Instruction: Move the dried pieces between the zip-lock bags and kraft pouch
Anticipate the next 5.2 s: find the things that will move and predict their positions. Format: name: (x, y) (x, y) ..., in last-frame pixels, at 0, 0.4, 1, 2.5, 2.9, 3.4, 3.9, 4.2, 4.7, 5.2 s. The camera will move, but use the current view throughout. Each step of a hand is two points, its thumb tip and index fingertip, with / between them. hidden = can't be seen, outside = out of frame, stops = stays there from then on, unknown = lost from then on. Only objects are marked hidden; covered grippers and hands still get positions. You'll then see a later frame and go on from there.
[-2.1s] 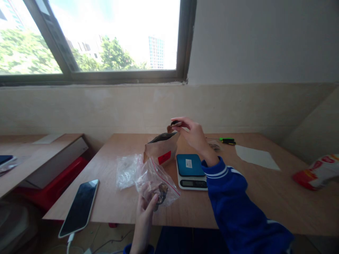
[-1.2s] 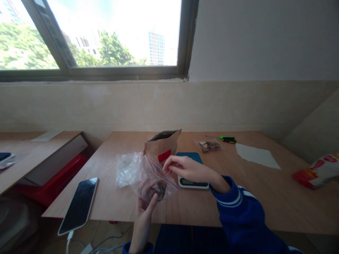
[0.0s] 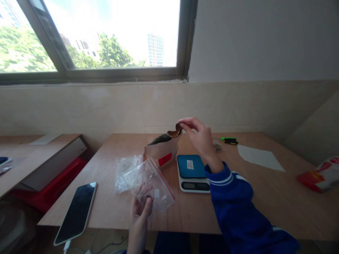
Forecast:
clear zip-lock bag with red seal: (153, 187) (148, 189) (126, 167) (158, 170) (163, 168) (153, 167) (131, 171) stops
curved brown dried piece: (176, 131) (167, 144) hidden hidden hidden hidden hidden hidden hidden hidden
tan dried piece: hidden hidden hidden hidden (157, 172) (158, 173) (170, 138) hidden hidden hidden
left hand: (149, 198)/(144, 186) (141, 197)/(137, 185) (114, 166)/(116, 161) (146, 166)/(148, 156) (148, 166)/(152, 161) (141, 169)/(142, 167) (112, 168)/(109, 165) (130, 171)/(128, 162) (133, 178)/(135, 169) (137, 175)/(138, 170)
right hand: (181, 126)/(177, 124) (169, 141)/(167, 143) (165, 130)/(165, 132) (160, 177)/(157, 169) (166, 170)/(156, 170) (165, 174)/(164, 170) (175, 138)/(172, 134) (176, 143)/(170, 139) (202, 148)/(201, 145) (207, 151)/(208, 151)

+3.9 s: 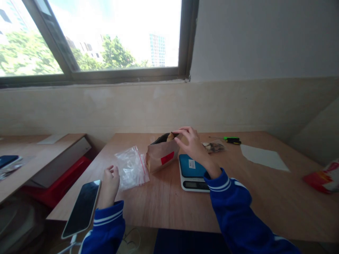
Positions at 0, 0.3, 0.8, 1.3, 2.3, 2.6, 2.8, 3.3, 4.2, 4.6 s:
clear zip-lock bag with white label: (215, 147) (215, 147) (215, 147) (217, 147) (216, 196) (207, 196) (209, 198) (238, 194) (210, 200) (207, 197)
left hand: (115, 166)/(112, 164) (132, 170)/(130, 161) (136, 176)/(137, 168) (139, 173)/(140, 169) (200, 191)/(194, 200) (193, 189)/(191, 197) (195, 191)/(194, 200) (194, 197)/(191, 209) (179, 189)/(179, 185) (179, 190)/(179, 187)
right hand: (176, 137)/(173, 133) (177, 142)/(171, 138) (203, 147)/(202, 144) (209, 150)/(209, 151) (203, 180)/(199, 178) (193, 194)/(193, 196) (196, 193)/(196, 197) (230, 179)/(227, 182) (201, 193)/(197, 195) (191, 192)/(189, 175)

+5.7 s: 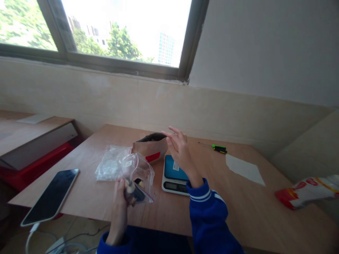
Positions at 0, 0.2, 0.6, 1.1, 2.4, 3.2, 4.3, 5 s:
clear zip-lock bag with white label: (138, 179) (144, 177) (143, 176) (140, 176) (143, 174) (145, 165) hidden (144, 154)
kraft pouch with red label: (151, 147) (151, 147) (151, 147) (151, 147) (151, 147) (151, 147) (151, 142) (157, 138)
dark and cream dried slice: hidden hidden hidden hidden (158, 174) (158, 136) hidden hidden
left hand: (124, 179)/(129, 181) (132, 179)/(135, 177) (136, 181)/(139, 177) (125, 180)/(134, 180) (147, 183)/(144, 171) (140, 174)/(140, 164) unknown
right hand: (168, 139)/(161, 135) (161, 167)/(152, 170) (150, 185)/(148, 183) (166, 133)/(161, 130) (151, 185)/(145, 176) (161, 137)/(153, 133) (149, 129)/(158, 134) (160, 150)/(155, 152)

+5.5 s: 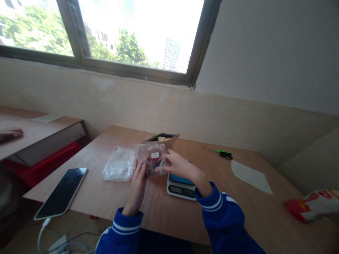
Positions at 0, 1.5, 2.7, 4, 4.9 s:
clear zip-lock bag with white label: (151, 159) (152, 161) (147, 144) (142, 152) (138, 150)
bunch of brown dried pieces: hidden hidden hidden (147, 152) (156, 150)
left hand: (145, 165)/(148, 155) (141, 168)/(148, 160) (145, 145)/(147, 141) unknown
right hand: (157, 168)/(158, 165) (160, 137)/(159, 138) (168, 133)/(161, 135) (149, 155)/(143, 151) (157, 153)/(155, 149)

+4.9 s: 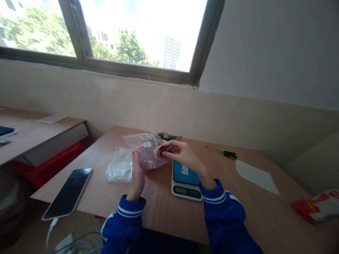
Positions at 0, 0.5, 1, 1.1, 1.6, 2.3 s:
clear zip-lock bag with white label: (143, 150) (140, 149) (126, 149) (125, 154) (126, 163) (126, 163)
kraft pouch with red label: (167, 140) (167, 140) (156, 150) (155, 150) (155, 150) (158, 143)
bunch of brown dried pieces: (161, 150) (162, 136) (160, 134) hidden hidden hidden
right hand: (162, 154)/(160, 149) (165, 135)/(162, 133) (163, 136)/(160, 141) (163, 138)/(162, 142) (162, 143)/(166, 131) (167, 137)/(171, 132)

